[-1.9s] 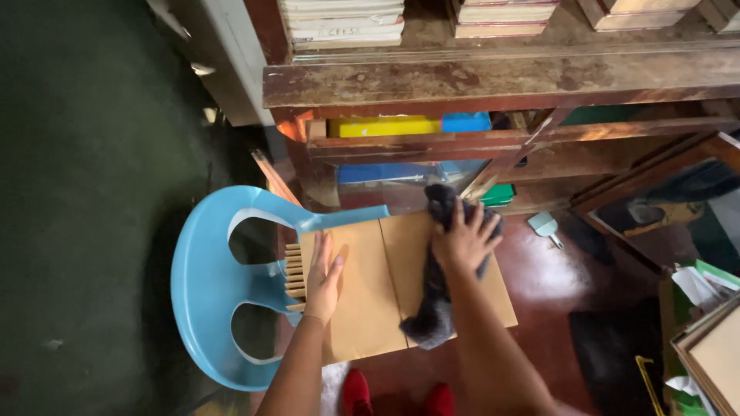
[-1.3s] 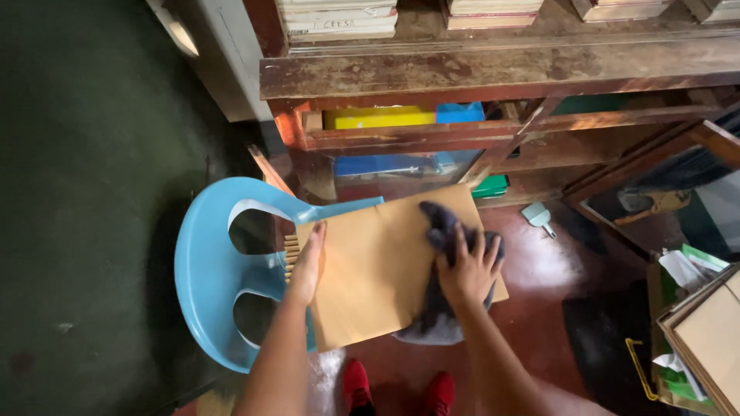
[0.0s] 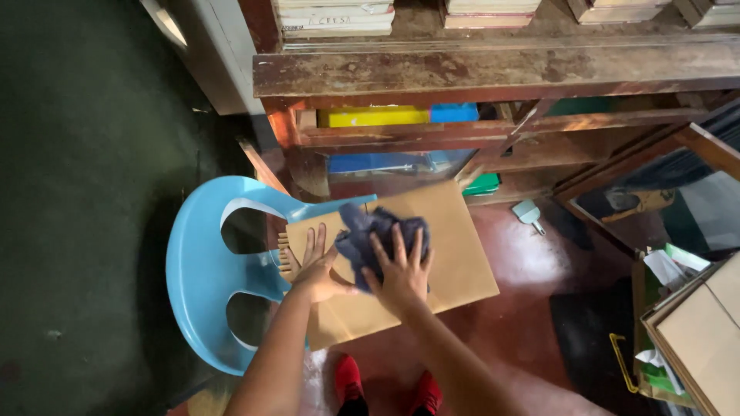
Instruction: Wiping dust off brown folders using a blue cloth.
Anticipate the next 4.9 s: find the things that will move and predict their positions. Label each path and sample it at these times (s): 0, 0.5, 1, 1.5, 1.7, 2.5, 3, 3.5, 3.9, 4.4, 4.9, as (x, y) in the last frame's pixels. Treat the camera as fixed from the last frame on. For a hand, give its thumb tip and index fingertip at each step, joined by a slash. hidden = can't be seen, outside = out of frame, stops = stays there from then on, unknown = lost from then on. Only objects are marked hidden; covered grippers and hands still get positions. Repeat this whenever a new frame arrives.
dark blue cloth: (377, 240) (402, 204) (434, 210) (378, 267) (412, 271) (437, 201) (442, 188) (384, 269) (413, 218) (431, 224) (354, 253)
brown folder with elastic cord: (393, 263) (395, 261) (395, 262) (390, 260) (391, 258) (388, 232) (425, 241) (405, 268) (394, 268) (397, 264) (402, 260)
left hand: (360, 291)/(340, 234) (344, 252)/(327, 226) (331, 243)/(327, 223) (335, 247)/(326, 229) (344, 252)/(326, 227) (312, 248)/(307, 246) (305, 239)/(313, 253) (313, 254)/(309, 269) (312, 259)/(309, 269) (314, 254)/(314, 269) (312, 263)/(316, 265)
right hand: (368, 273)/(376, 235) (385, 224)/(398, 194) (415, 251)/(434, 216) (376, 308)/(378, 272) (410, 304)/(400, 259) (436, 226)/(432, 194) (438, 215)/(418, 196) (394, 295)/(370, 277) (395, 255)/(399, 217) (410, 259)/(422, 220) (372, 280)/(355, 254)

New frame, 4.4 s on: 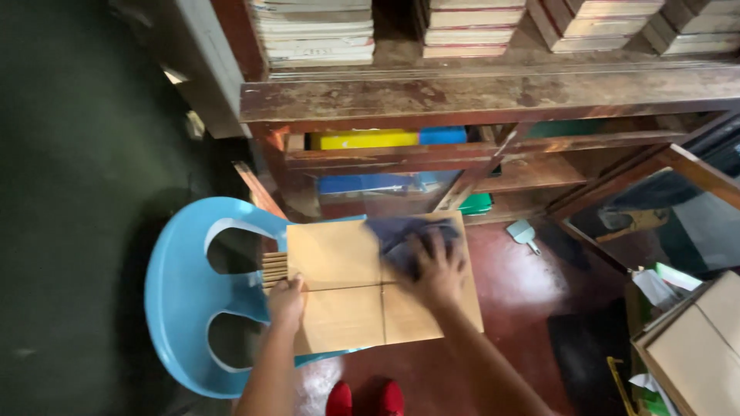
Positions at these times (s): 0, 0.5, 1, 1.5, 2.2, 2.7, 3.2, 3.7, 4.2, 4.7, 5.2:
dark blue cloth: (413, 243) (335, 272) (334, 245) (388, 241) (381, 240) (457, 220) (335, 251) (415, 259) (416, 281) (441, 287) (575, 314)
brown folder with elastic cord: (383, 283) (386, 279) (387, 279) (373, 250) (378, 263) (380, 263) (379, 256) (370, 243) (390, 258) (424, 265) (552, 290)
left hand: (299, 273)/(299, 288) (297, 282)/(301, 284) (290, 287)/(296, 281) (294, 262)/(296, 258) (301, 277)/(285, 246) (305, 276)/(288, 248) (302, 277)/(285, 246) (312, 281)/(303, 258) (343, 279)/(298, 260) (376, 262)/(362, 243) (493, 286)/(484, 254)
right hand: (392, 278)/(403, 239) (352, 299)/(336, 273) (331, 275)/(330, 244) (370, 273)/(383, 240) (383, 253)/(397, 239) (442, 246)/(453, 223) (353, 285)/(337, 256) (413, 289)/(465, 262) (434, 284)/(430, 280) (447, 288)/(486, 277) (580, 329)/(612, 326)

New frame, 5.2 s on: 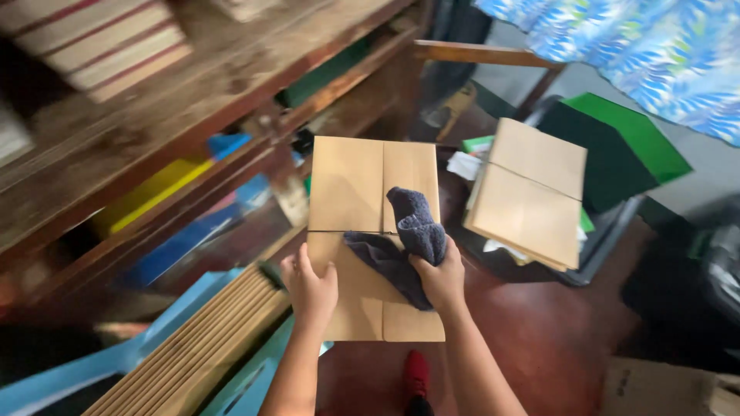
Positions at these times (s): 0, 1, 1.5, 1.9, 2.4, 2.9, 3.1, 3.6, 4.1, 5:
dark blue cloth: (402, 243) (550, 205) (524, 200) (402, 240) (228, 335) (201, 337) (208, 342) (212, 347) (211, 345) (143, 327)
brown folder with elastic cord: (375, 236) (523, 196) (521, 185) stops
brown folder with elastic cord: hidden hidden hidden hidden hidden hidden hidden (228, 312) (227, 297) (129, 346)
left hand: (331, 266)/(305, 244) (478, 210)/(464, 191) (482, 220)/(474, 181) (373, 264)/(345, 224) (220, 348)/(189, 322) (202, 349)/(201, 334) (204, 356)/(207, 343) (215, 344)/(214, 348) (194, 335)/(196, 324) (74, 287)/(74, 299)
right hand: (409, 253)/(434, 230) (555, 206)/(568, 206) (532, 222)/(545, 184) (418, 268)/(410, 218) (259, 351)/(208, 319) (228, 353)/(182, 315) (236, 364)/(194, 317) (234, 374)/(199, 326) (243, 360)/(205, 321) (173, 342)/(129, 294)

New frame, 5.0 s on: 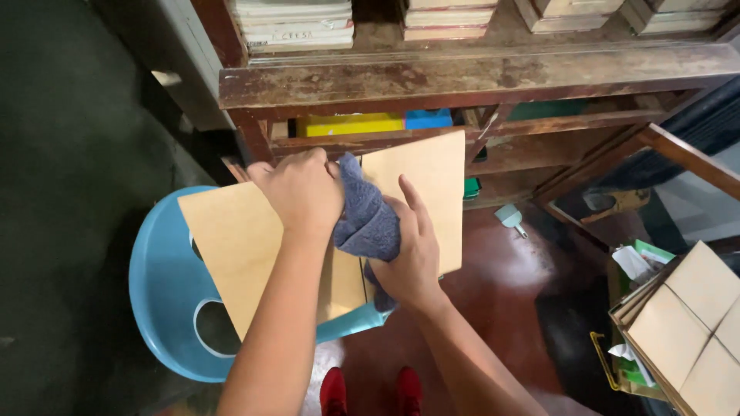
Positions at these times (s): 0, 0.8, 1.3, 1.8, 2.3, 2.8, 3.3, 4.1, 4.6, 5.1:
dark blue cloth: (367, 225) (419, 237) (366, 258) (334, 281) (374, 255) (406, 250) (354, 267) (406, 249) (402, 218) (438, 232)
brown folder with elastic cord: (341, 231) (372, 270) (346, 291) (365, 289) (364, 287) (358, 277) (357, 287) (354, 281) (358, 244) (355, 248)
left hand: (330, 165)/(323, 173) (339, 264)/(328, 240) (290, 262)/(264, 245) (283, 267)/(275, 246) (271, 256)/(270, 244) (313, 270)/(280, 237) (311, 284)/(289, 232) (320, 283)/(286, 238) (317, 229)/(320, 221) (331, 299)/(334, 295)
right hand: (371, 250)/(381, 197) (408, 237)/(425, 209) (363, 274)/(362, 244) (305, 288)/(299, 259) (345, 253)/(354, 230) (401, 261)/(402, 241) (337, 290)/(335, 258) (406, 274)/(398, 244) (395, 256)/(408, 218) (429, 260)/(450, 224)

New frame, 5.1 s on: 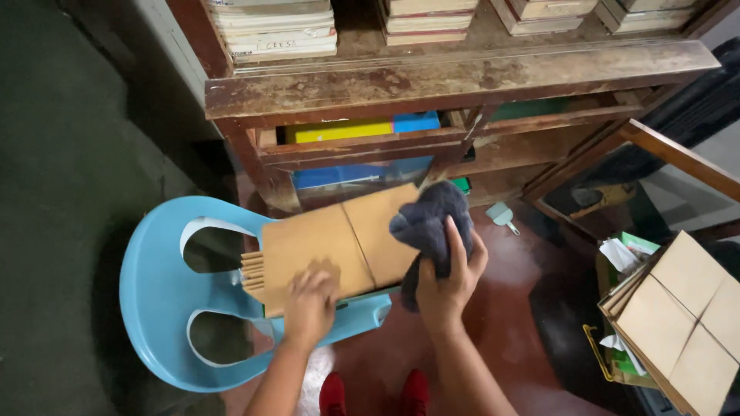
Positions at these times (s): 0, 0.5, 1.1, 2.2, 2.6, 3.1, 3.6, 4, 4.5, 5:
dark blue cloth: (431, 229) (377, 244) (352, 241) (372, 241) (404, 242) (339, 267) (404, 258) (400, 275) (418, 280) (511, 297)
brown folder with elastic cord: (350, 247) (363, 266) (374, 258) (373, 262) (370, 260) (368, 259) (370, 255) (380, 261) (395, 277) (483, 288)
left hand: (329, 299)/(332, 294) (299, 282)/(273, 259) (294, 279)/(277, 252) (306, 282)/(277, 257) (307, 281)/(273, 258) (310, 286)/(270, 260) (328, 282)/(301, 283) (319, 286)/(311, 283) (356, 265)/(335, 251) (470, 300)/(446, 252)
right hand: (424, 257)/(443, 220) (372, 268)/(374, 234) (358, 265)/(352, 238) (366, 266)/(366, 236) (400, 263)/(401, 234) (347, 304)/(336, 271) (403, 273)/(434, 253) (395, 291)/(428, 280) (414, 303)/(448, 288) (511, 324)/(543, 308)

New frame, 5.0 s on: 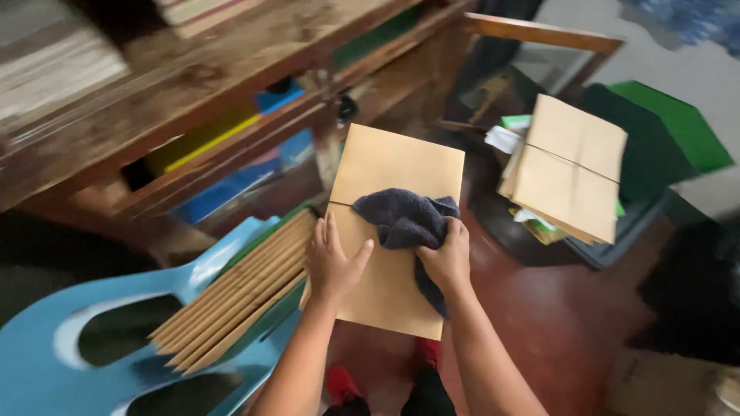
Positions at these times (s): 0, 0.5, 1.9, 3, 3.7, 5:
dark blue cloth: (410, 225) (545, 208) (607, 182) (338, 243) (292, 268) (298, 282)
brown folder with elastic cord: (387, 229) (524, 210) (570, 170) stops
left hand: (370, 249)/(331, 216) (510, 229)/(476, 188) (564, 207)/(557, 152) (315, 294)/(266, 240) (244, 264)/(239, 262) (227, 262)/(233, 268)
right hand: (419, 249)/(441, 221) (555, 229)/(578, 207) (605, 206)/(624, 158) (366, 268)/(330, 220) (315, 287)/(280, 258) (328, 286)/(303, 252)

